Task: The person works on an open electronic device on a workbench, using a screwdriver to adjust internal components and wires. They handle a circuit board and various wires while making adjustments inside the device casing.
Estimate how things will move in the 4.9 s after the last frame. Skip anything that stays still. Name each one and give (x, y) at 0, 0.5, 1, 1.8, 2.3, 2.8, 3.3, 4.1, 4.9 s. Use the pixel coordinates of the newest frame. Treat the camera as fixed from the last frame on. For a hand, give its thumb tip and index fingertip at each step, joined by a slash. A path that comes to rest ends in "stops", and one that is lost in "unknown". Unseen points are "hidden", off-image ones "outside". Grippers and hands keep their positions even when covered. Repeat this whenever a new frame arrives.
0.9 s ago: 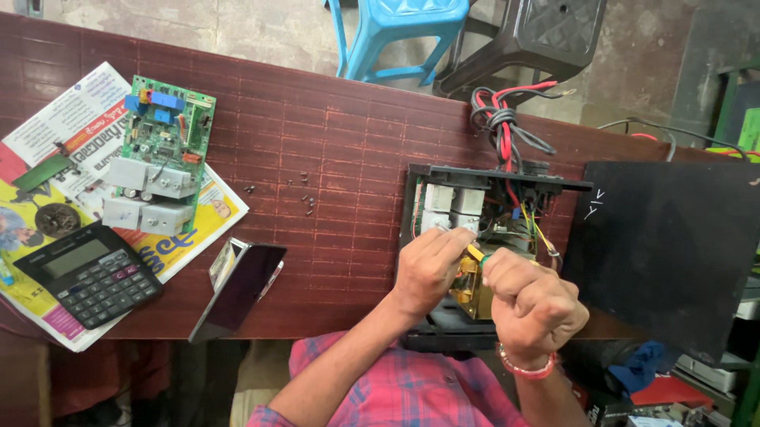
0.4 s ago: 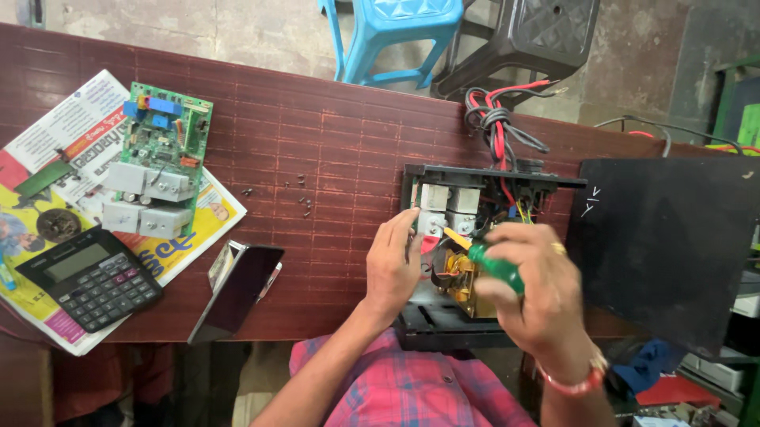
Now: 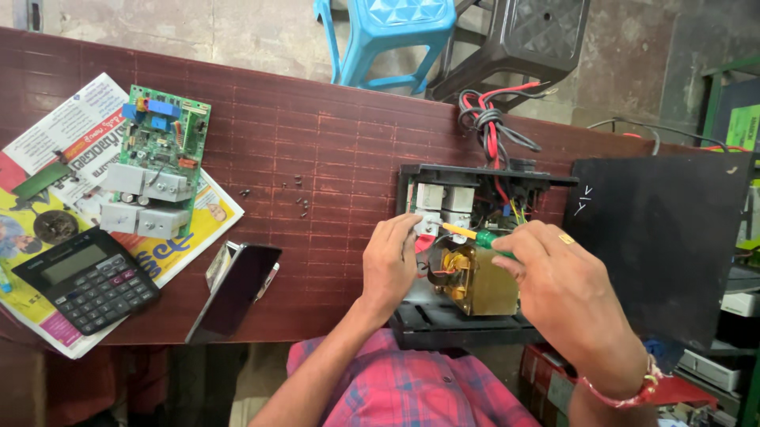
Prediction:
green-handled screwdriver with yellow shaft: (480, 237) (471, 248) (477, 248) (465, 230) (458, 220) (473, 239) (488, 259) (363, 229) (369, 235)
left hand: (412, 235)/(418, 216) (418, 232)/(432, 211) (419, 231)/(439, 210) (471, 246)/(472, 223) (462, 232)/(463, 214) (470, 245)/(475, 220) (457, 249)/(473, 232) (374, 273)/(370, 262) (377, 274)/(364, 267)
right hand: (502, 262)/(502, 245) (480, 273)/(485, 256) (509, 286)/(482, 270) (532, 262)/(505, 277) (489, 231)/(500, 258) (505, 254)/(502, 268) (497, 298)/(530, 265) (533, 332)/(541, 327) (521, 308)/(526, 305)

